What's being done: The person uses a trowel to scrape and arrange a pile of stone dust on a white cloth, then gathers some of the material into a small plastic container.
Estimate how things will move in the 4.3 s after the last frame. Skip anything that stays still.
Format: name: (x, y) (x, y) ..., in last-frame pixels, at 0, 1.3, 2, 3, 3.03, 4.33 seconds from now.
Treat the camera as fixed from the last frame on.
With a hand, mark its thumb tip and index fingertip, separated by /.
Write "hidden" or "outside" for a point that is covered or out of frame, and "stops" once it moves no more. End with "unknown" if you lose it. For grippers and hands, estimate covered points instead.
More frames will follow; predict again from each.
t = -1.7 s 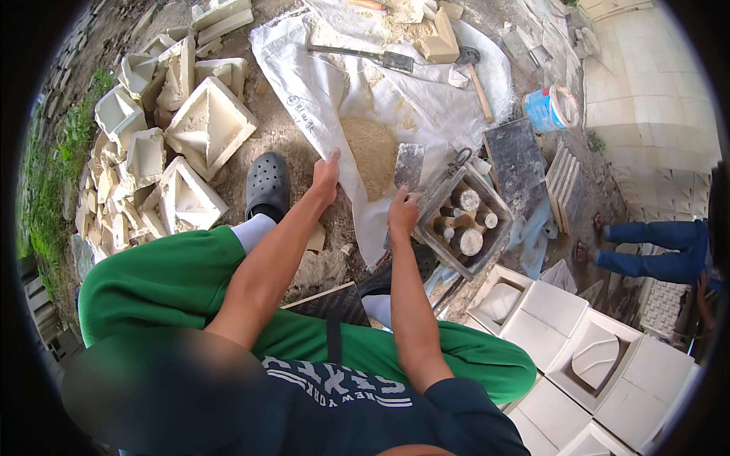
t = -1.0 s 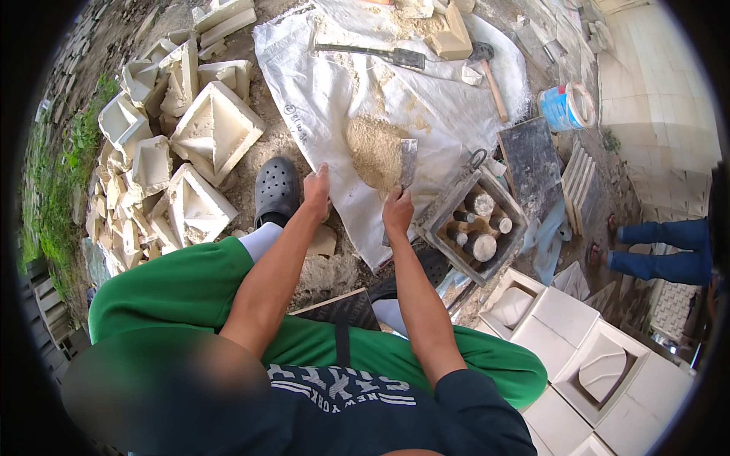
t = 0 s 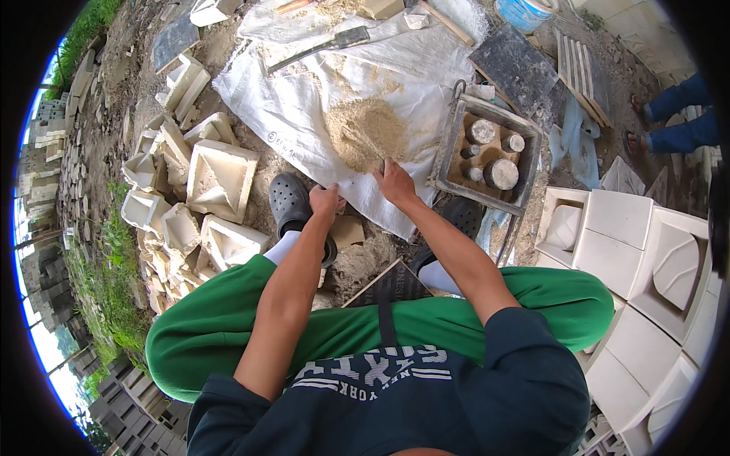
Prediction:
metal trowel: (378, 156) (366, 157) (363, 159) (364, 164) (365, 164) (379, 123)
pile of beige stone dust: (365, 135) (368, 132) (367, 133) (367, 131) (367, 131) (363, 149)
left hand: (337, 183)/(335, 186) (342, 172)/(348, 178) (343, 174)/(342, 176) (343, 177)/(342, 178) (343, 176)/(339, 177) (345, 114)/(337, 102)
right hand: (374, 168)/(385, 164) (376, 188)/(391, 183) (371, 189)/(384, 183) (379, 189)/(393, 183) (381, 187)/(396, 182) (392, 146)/(399, 143)

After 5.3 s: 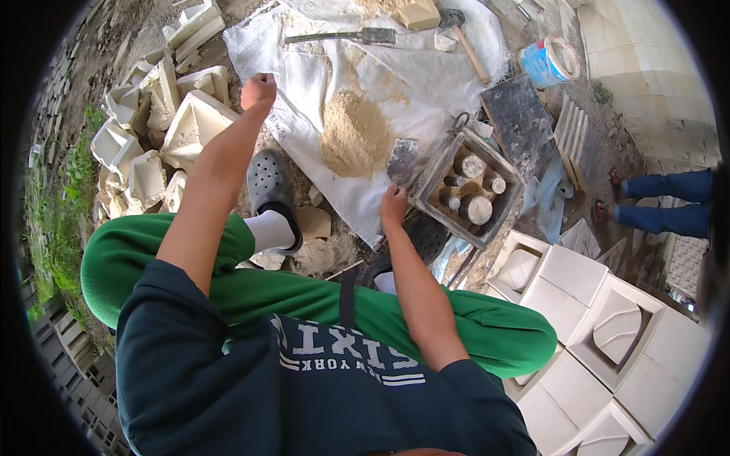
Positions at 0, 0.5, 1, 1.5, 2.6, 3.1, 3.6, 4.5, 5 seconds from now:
metal trowel: (401, 163) (410, 179) (381, 152) (410, 158) (371, 137) (367, 139) (369, 138) (360, 149) (357, 144)
left hand: (273, 77)/(269, 79) (250, 76)/(231, 63) (326, 124)/(320, 111) (334, 107)/(334, 94) (350, 137)/(347, 117) (340, 154)/(328, 129) (343, 154)/(335, 128) (325, 163)/(318, 138) (319, 164)/(308, 141)
right hand: (395, 184)/(394, 190) (390, 194)/(390, 200) (369, 177)/(375, 181) (393, 176)/(398, 182) (374, 162)/(383, 161) (362, 173)/(376, 164) (363, 169)/(376, 177) (358, 180)/(371, 183) (358, 179)/(373, 181)

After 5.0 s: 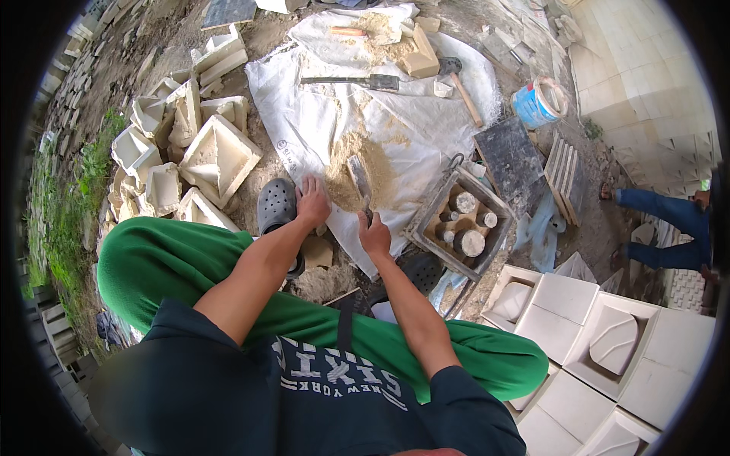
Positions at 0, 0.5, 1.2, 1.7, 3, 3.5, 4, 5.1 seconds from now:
metal trowel: (360, 182) (362, 196) (365, 199) (359, 201) (363, 184) (373, 175) (375, 178) (378, 163)
left hand: (325, 198)/(316, 177) (321, 193)/(313, 173) (337, 191)/(340, 190) (332, 173)/(330, 164) (340, 198)/(338, 174) (334, 185)/(328, 165) (344, 168)/(338, 147) (358, 165)/(361, 150)
right hand: (360, 214)/(374, 218) (355, 216)/(368, 218) (365, 228)/(374, 233) (361, 223)/(372, 228) (360, 217)/(373, 223) (371, 207)/(382, 211) (371, 208)/(382, 212) (389, 182)/(394, 194)

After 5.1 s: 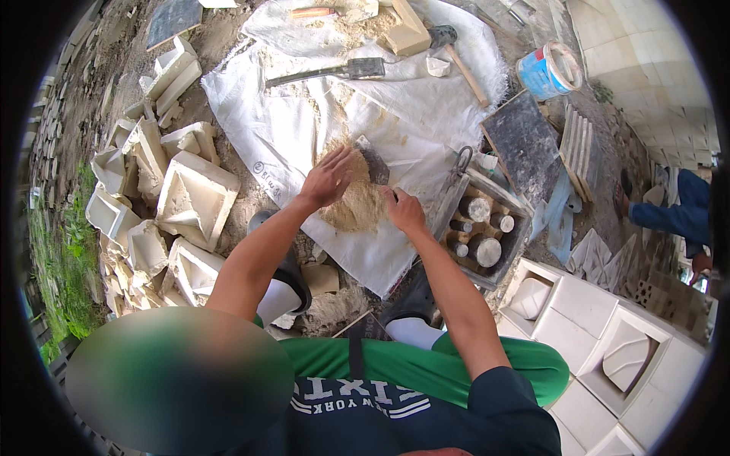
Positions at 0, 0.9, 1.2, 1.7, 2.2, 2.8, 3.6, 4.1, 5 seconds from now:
metal trowel: (373, 165) (373, 200) (348, 193) (343, 200) (342, 210) (341, 211) (333, 218) (336, 220) (355, 216)
left hand: (350, 175)/(351, 156) (338, 219)/(329, 193) (323, 221)/(314, 195) (307, 211)/(287, 191) (320, 217)/(316, 218) stops
right hand: (388, 187)/(396, 197) (367, 209)/(380, 199) (358, 219)/(372, 216) (352, 228)/(367, 223) (353, 236)/(365, 227) (354, 245)/(367, 235) (346, 251)/(360, 245) (348, 253)/(362, 246) (364, 249)/(373, 251)

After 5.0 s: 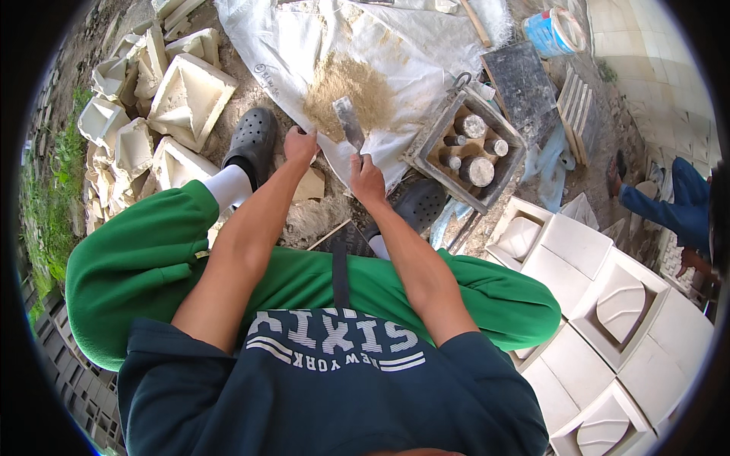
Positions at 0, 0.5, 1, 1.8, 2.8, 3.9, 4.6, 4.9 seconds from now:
metal trowel: (349, 124) (412, 124) (410, 132) (394, 117) (357, 94) (332, 119) (410, 89) (385, 60)
white woven sack cloth: (358, 55) (359, 53) (373, 56) (358, 48) stops
left hand: (314, 130)/(311, 131) (326, 119)/(324, 123) (341, 112)/(341, 115) (311, 101)/(294, 88) (327, 98)/(329, 77) (297, 116)/(295, 97) (315, 100)/(304, 81) (330, 78)/(321, 56)
right hand: (354, 157)/(363, 164) (402, 145)/(390, 154) (397, 150)/(390, 159) (380, 139)/(376, 146) (360, 125)/(371, 124) (343, 147)/(357, 138) (402, 108)/(401, 117) (394, 81)/(398, 91)

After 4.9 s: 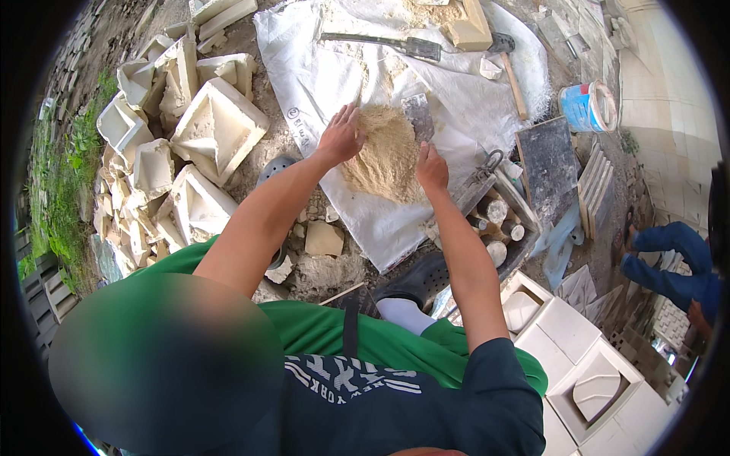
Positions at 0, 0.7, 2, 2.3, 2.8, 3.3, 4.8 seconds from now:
metal trowel: (420, 121) (379, 104) (431, 175) (405, 159) (393, 156) (377, 164) (396, 163)
left hand: (362, 132)/(355, 106) (335, 131)/(330, 112) (355, 173)/(343, 150) (375, 171)/(358, 150) (350, 159)/(344, 137) (333, 177)/(318, 153) (336, 178)/(318, 165)
right hand: (426, 145)/(427, 154) (405, 122)/(411, 123) (416, 193)/(415, 201) (393, 182)/(394, 189) (378, 190)/(390, 187) (374, 197)/(386, 193) (383, 192)/(394, 191)

